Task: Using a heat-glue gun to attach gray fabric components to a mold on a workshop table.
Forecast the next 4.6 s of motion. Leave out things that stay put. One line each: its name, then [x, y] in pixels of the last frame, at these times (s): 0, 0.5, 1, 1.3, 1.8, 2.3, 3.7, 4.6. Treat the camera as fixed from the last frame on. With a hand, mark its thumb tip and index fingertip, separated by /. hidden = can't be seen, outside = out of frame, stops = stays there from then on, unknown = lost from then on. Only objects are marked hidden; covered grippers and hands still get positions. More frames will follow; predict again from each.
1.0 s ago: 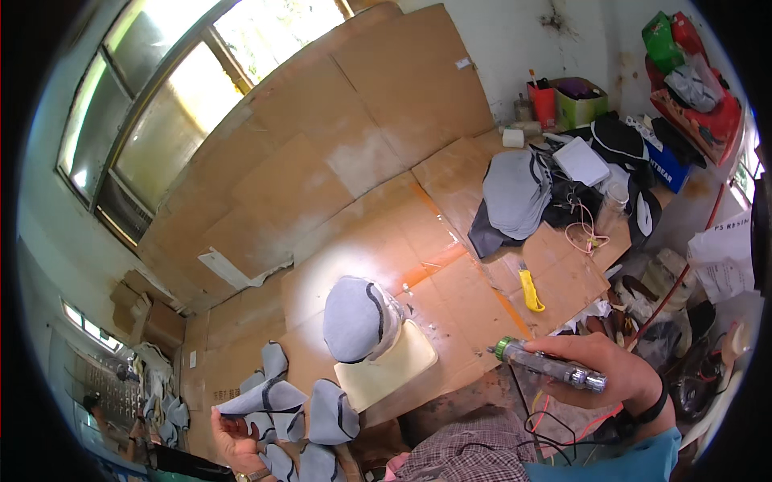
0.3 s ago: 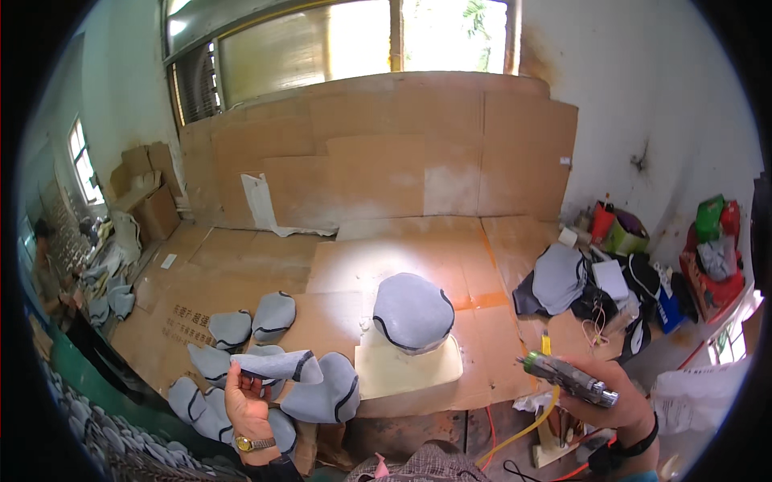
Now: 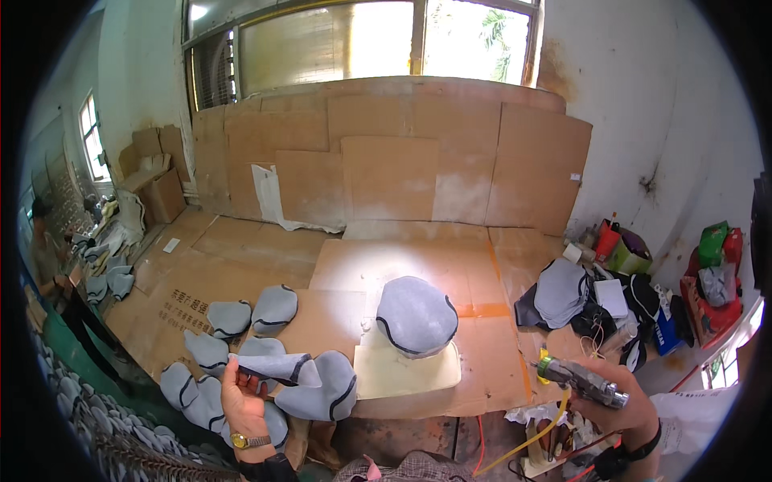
metal glue spray gun: [581, 381] [592, 404] [595, 404] [576, 416] [584, 402] hidden [507, 349] [507, 349]
gray fabric piece with black trim: [277, 368] [284, 365] [289, 369] [282, 370] [253, 375] [237, 394] [260, 431] [266, 430]
left hand: [230, 360]/[235, 370] [234, 356]/[240, 365] [241, 358]/[247, 366] [239, 361]/[244, 369] [214, 369]/[219, 379] [211, 395]/[217, 406] [228, 447]/[237, 458] [223, 448]/[233, 457]
right hand: [577, 409]/[568, 374] [587, 422]/[583, 389] [587, 430]/[586, 393] [563, 450]/[565, 406] [564, 432]/[573, 387] [519, 377]/[518, 359] [473, 381]/[474, 370] [458, 328]/[459, 331]

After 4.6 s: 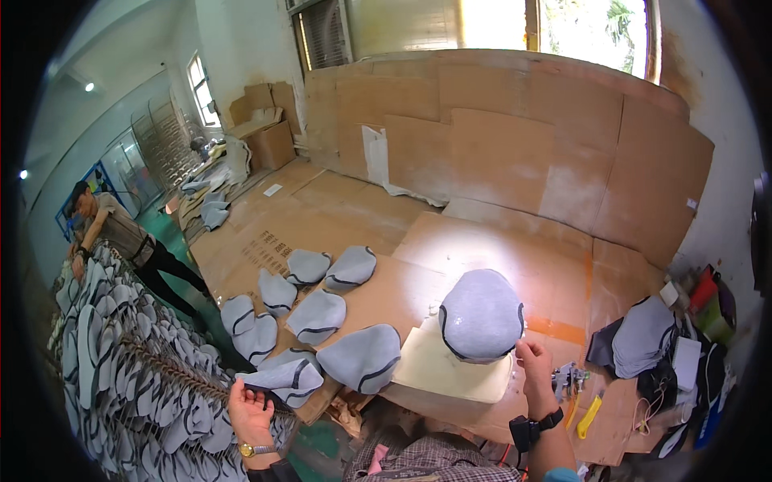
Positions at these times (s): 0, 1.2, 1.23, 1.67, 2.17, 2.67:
gray fabric piece with black trim: [285, 378] [266, 400] [266, 403] [246, 427] [254, 420] [255, 410]
gray fabric piece with black trim: [481, 313] [478, 332] [476, 333] [430, 318] [483, 302] [518, 259]
left hand: [236, 380]/[242, 390] [233, 413]/[239, 423] [232, 415]/[238, 426] [225, 443]/[233, 451] [226, 431]/[233, 439] [227, 422]/[235, 431]
right hand: [519, 344]/[520, 348] [533, 331]/[535, 329] [528, 330]/[532, 327] [478, 278]/[482, 273] [530, 238]/[534, 239] [560, 188]/[566, 186]

